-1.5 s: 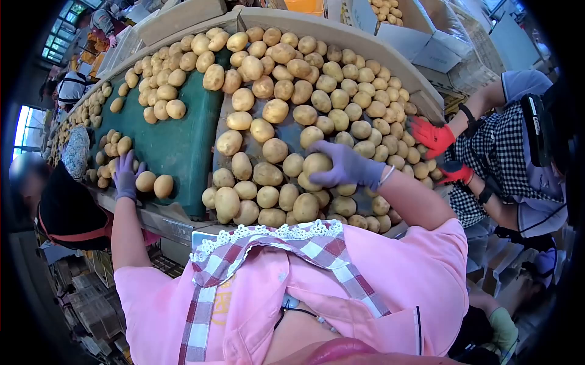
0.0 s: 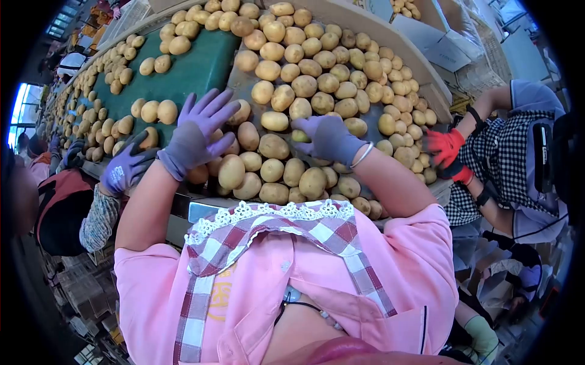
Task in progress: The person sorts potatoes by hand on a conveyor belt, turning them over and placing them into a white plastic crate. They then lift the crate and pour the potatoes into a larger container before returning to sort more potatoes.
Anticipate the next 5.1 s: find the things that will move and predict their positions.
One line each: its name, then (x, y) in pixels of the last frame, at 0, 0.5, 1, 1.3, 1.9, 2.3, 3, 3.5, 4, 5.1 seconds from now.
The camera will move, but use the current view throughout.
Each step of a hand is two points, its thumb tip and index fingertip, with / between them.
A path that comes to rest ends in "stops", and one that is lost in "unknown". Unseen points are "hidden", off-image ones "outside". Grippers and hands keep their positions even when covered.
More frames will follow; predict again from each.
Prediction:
greenish yellow potato: (301, 136) outside hidden hidden hidden hidden hidden hidden hidden hidden
small yellow potato: hidden hidden hidden hidden hidden (385, 136) outside hidden hidden hidden
oval yellow potato: hidden hidden hidden hidden hidden hidden hidden (346, 132) (410, 2) hidden
left hand: (227, 136)/(236, 103) (224, 141)/(221, 112) (222, 138)/(222, 113) (221, 131)/(224, 108) (249, 122)/(256, 101) (228, 122)/(235, 102) (223, 136)/(226, 113) (218, 141)/(221, 116) (219, 149)/(224, 123) (219, 147)/(225, 121)
right hand: (299, 144)/(300, 130) outside (331, 149)/(323, 120) (365, 164)/(364, 134) (354, 99)/(356, 75) (379, 156)/(382, 133) (377, 29)/(386, 6) (334, 137)/(336, 116) (397, 22)/(405, 5) (357, 33)/(362, 23)

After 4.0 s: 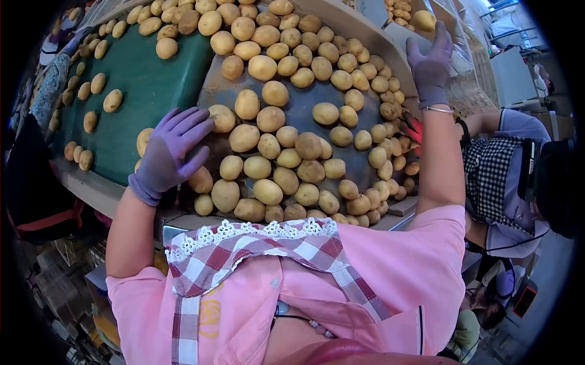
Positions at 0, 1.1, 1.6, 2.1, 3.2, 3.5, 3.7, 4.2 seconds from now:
large yellow potato: hidden hidden hidden hidden (311, 148) (377, 8) hidden hidden
left hand: (202, 151)/(210, 122) (202, 148)/(211, 119) (189, 136)/(194, 110) (178, 125)/(185, 102) (178, 125)/(180, 102) (180, 126)/(182, 100) (181, 125)/(182, 98) (190, 127)/(195, 99)
right hand: (405, 36)/(418, 21) (359, 39)/(364, 29) (335, 176)/(337, 144) (378, 146)/(380, 139) (307, 154)/(282, 157) (307, 69)/(318, 33) (237, 199)/(212, 186) (377, 167)/(381, 145)

